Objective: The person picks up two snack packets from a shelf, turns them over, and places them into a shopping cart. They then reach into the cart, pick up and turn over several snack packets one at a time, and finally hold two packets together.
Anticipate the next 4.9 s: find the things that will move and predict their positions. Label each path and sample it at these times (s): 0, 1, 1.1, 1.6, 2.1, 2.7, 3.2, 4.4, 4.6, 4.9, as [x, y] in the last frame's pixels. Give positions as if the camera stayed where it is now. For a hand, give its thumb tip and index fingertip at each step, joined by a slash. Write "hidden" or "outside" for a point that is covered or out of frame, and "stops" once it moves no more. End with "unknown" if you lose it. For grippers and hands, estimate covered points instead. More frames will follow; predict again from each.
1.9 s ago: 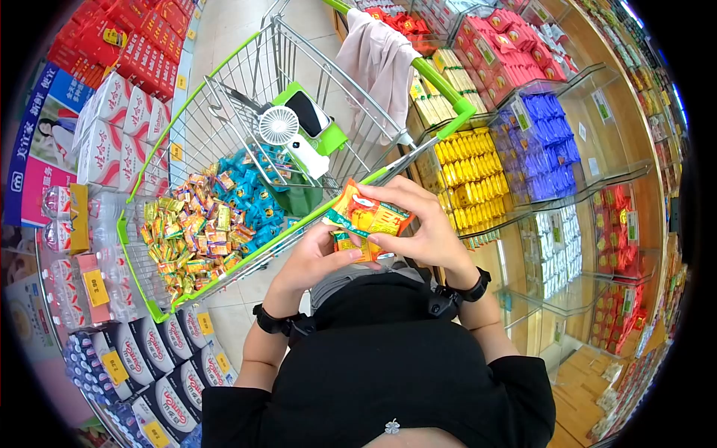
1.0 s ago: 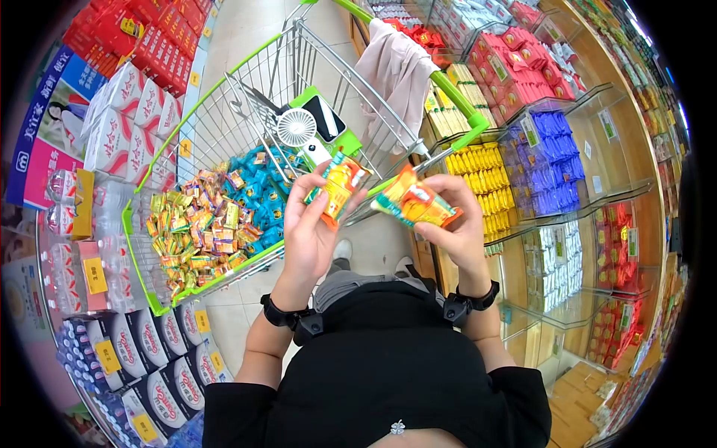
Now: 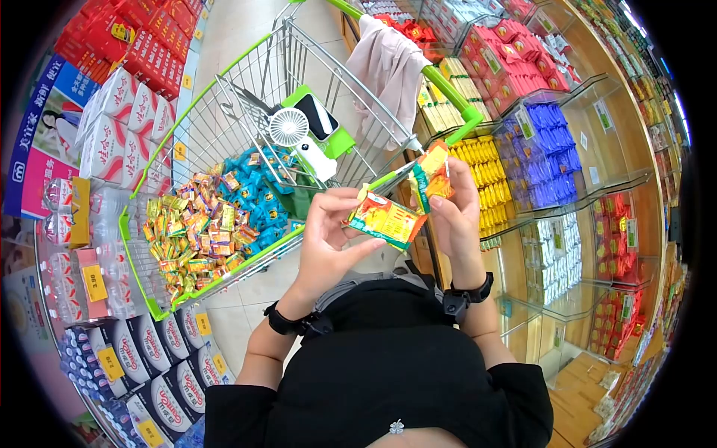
orange and green snack packet: [431, 176] [397, 203] [395, 202] [388, 214] [433, 235] [504, 257] [504, 268] [454, 248] stops
orange and green snack packet: [387, 220] [358, 206] [356, 206] [380, 196] [432, 220] [507, 247] [505, 262] [456, 245] stops
left hand: [382, 242]/[357, 201] [376, 225]/[346, 194] [373, 225]/[344, 197] [379, 237]/[351, 202] [434, 249]/[444, 206] [514, 263]/[524, 244] [510, 267]/[522, 253] [462, 258]/[459, 242] stops
right hand: [431, 195]/[438, 158] [410, 217]/[424, 181] [408, 214]/[420, 179] [400, 227]/[410, 179] [454, 250]/[466, 209] [523, 271]/[537, 251] [515, 276]/[523, 266] [469, 258]/[476, 250] stops

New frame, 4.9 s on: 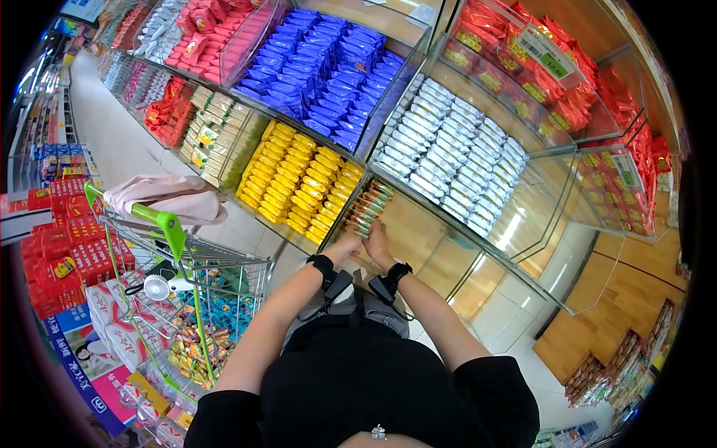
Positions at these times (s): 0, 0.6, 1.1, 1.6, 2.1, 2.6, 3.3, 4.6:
left hand: [357, 237]/[357, 225] [357, 235]/[357, 225] [359, 234]/[359, 224] [368, 242]/[374, 237] [237, 306]/[244, 296] [169, 357]/[168, 350] [173, 378]/[170, 373] [193, 375]/[192, 374]
right hand: [363, 234]/[371, 224] [363, 230]/[365, 237] [365, 232]/[368, 237] [380, 216]/[380, 219] [302, 249]/[300, 246] [189, 343]/[185, 339] [178, 373]/[176, 372] [174, 371]/[173, 370]

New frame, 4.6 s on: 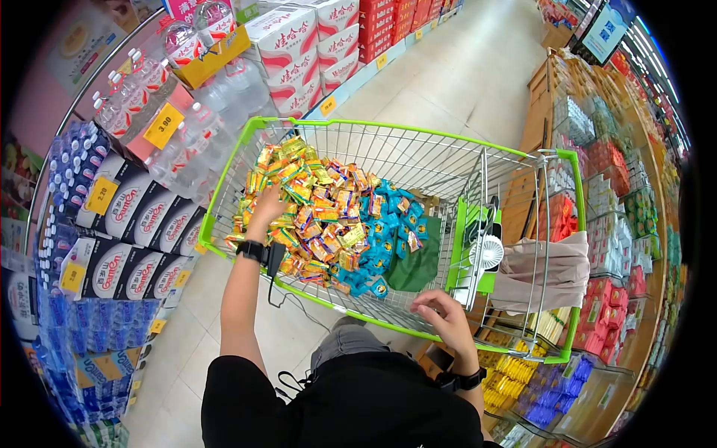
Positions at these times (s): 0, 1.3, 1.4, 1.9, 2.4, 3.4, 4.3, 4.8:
orange and green snack packet: hidden hidden hidden [290, 178] [300, 173] [480, 327] [497, 343] [487, 332]
orange and green snack packet: hidden hidden hidden hidden [300, 155] [424, 338] [424, 356] [434, 327]
left hand: [285, 200]/[280, 192] [298, 186]/[292, 168] [297, 186]/[291, 168] [297, 183]/[287, 171] [306, 184]/[301, 165] [424, 357]/[455, 329] [417, 373]/[448, 340] [432, 350]/[445, 298]
right hand: [420, 307]/[417, 301] [425, 311]/[423, 305] [421, 313]/[420, 306] [419, 321]/[417, 314] [425, 322]/[423, 314] [487, 332]/[503, 314] [507, 348]/[524, 328] [496, 336]/[510, 320]

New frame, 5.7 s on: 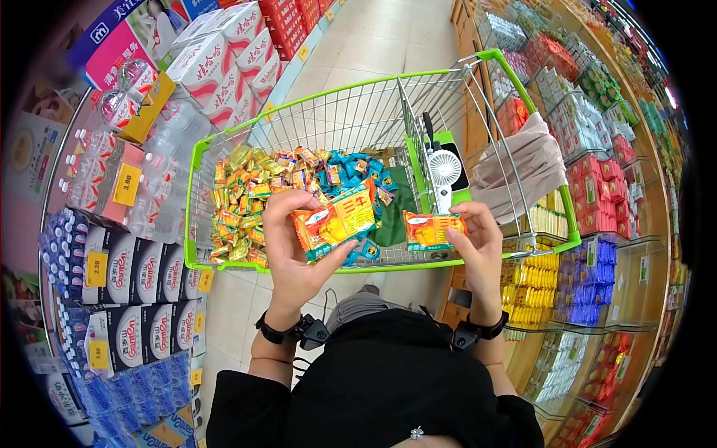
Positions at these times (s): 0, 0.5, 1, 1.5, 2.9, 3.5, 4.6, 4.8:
orange and green snack packet: [434, 231] [421, 223] [420, 227] [434, 236] [546, 350] [529, 357] [490, 336] [491, 336]
orange and green snack packet: [335, 221] [385, 241] [406, 245] [433, 257] [544, 357] [528, 360] [489, 340] [489, 339]
left hand: [354, 239]/[311, 195] [391, 264]/[371, 224] [407, 261]/[396, 228] [417, 264]/[409, 195] [538, 354]/[550, 343] [522, 356]/[531, 348] [483, 347]/[478, 345] [486, 347]/[481, 342]
right hand: [447, 230]/[454, 207] [447, 222]/[437, 205] [428, 275]/[434, 217] [438, 268]/[457, 225] [543, 364]/[554, 352] [528, 367]/[535, 360] [488, 344]/[496, 342] [486, 343]/[493, 342]

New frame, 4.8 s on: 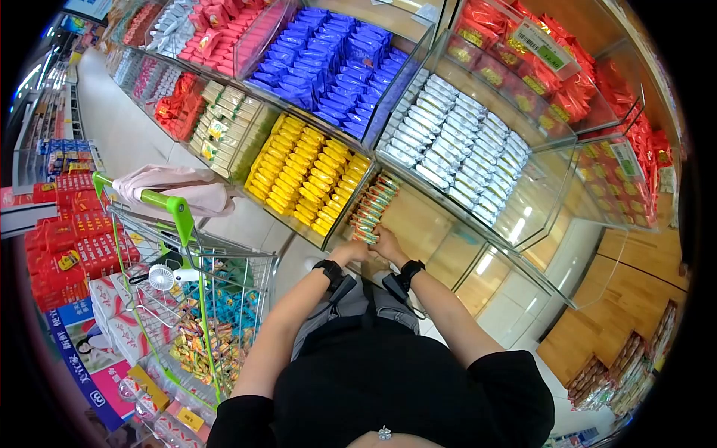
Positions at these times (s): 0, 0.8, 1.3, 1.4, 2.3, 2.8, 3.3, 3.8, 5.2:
left hand: [366, 251]/[362, 251] [366, 248]/[358, 249] [361, 250]/[357, 248] [360, 251]/[356, 249] [315, 257]/[321, 245] [267, 293]/[271, 278] [217, 332]/[213, 326] [194, 355]/[190, 353] [194, 363]/[193, 363]
right hand: [368, 244]/[374, 232] [362, 240]/[365, 232] [367, 239]/[371, 231] [368, 237]/[371, 230] [369, 239]/[364, 234] [312, 265]/[305, 256] [220, 345]/[214, 341] [193, 362]/[189, 361] [183, 365]/[182, 365]

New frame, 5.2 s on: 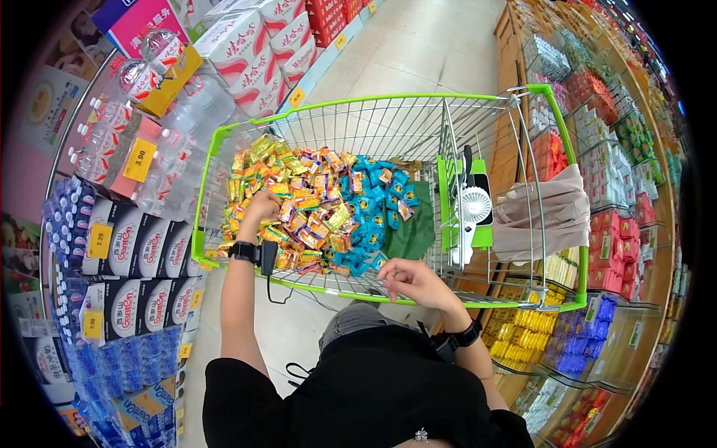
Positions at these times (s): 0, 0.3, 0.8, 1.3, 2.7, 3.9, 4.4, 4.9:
orange and green snack packet: hidden hidden hidden hidden [419, 265] [562, 350] [577, 355] [577, 358]
orange and green snack packet: hidden hidden hidden hidden [406, 267] [520, 328] [534, 330] [542, 328]
left hand: [280, 204]/[278, 200] [280, 186]/[270, 176] [258, 169]/[268, 171] [284, 159]/[280, 158] [399, 269]/[413, 271] [510, 340]/[525, 334] [520, 345]/[538, 338] [535, 346]/[554, 283]
right hand: [387, 283]/[381, 277] [390, 272]/[384, 268] [394, 268]/[387, 267] [402, 266]/[391, 270] [421, 279]/[417, 258] [558, 360]/[570, 335] [578, 365]/[585, 343] [580, 368]/[585, 347]

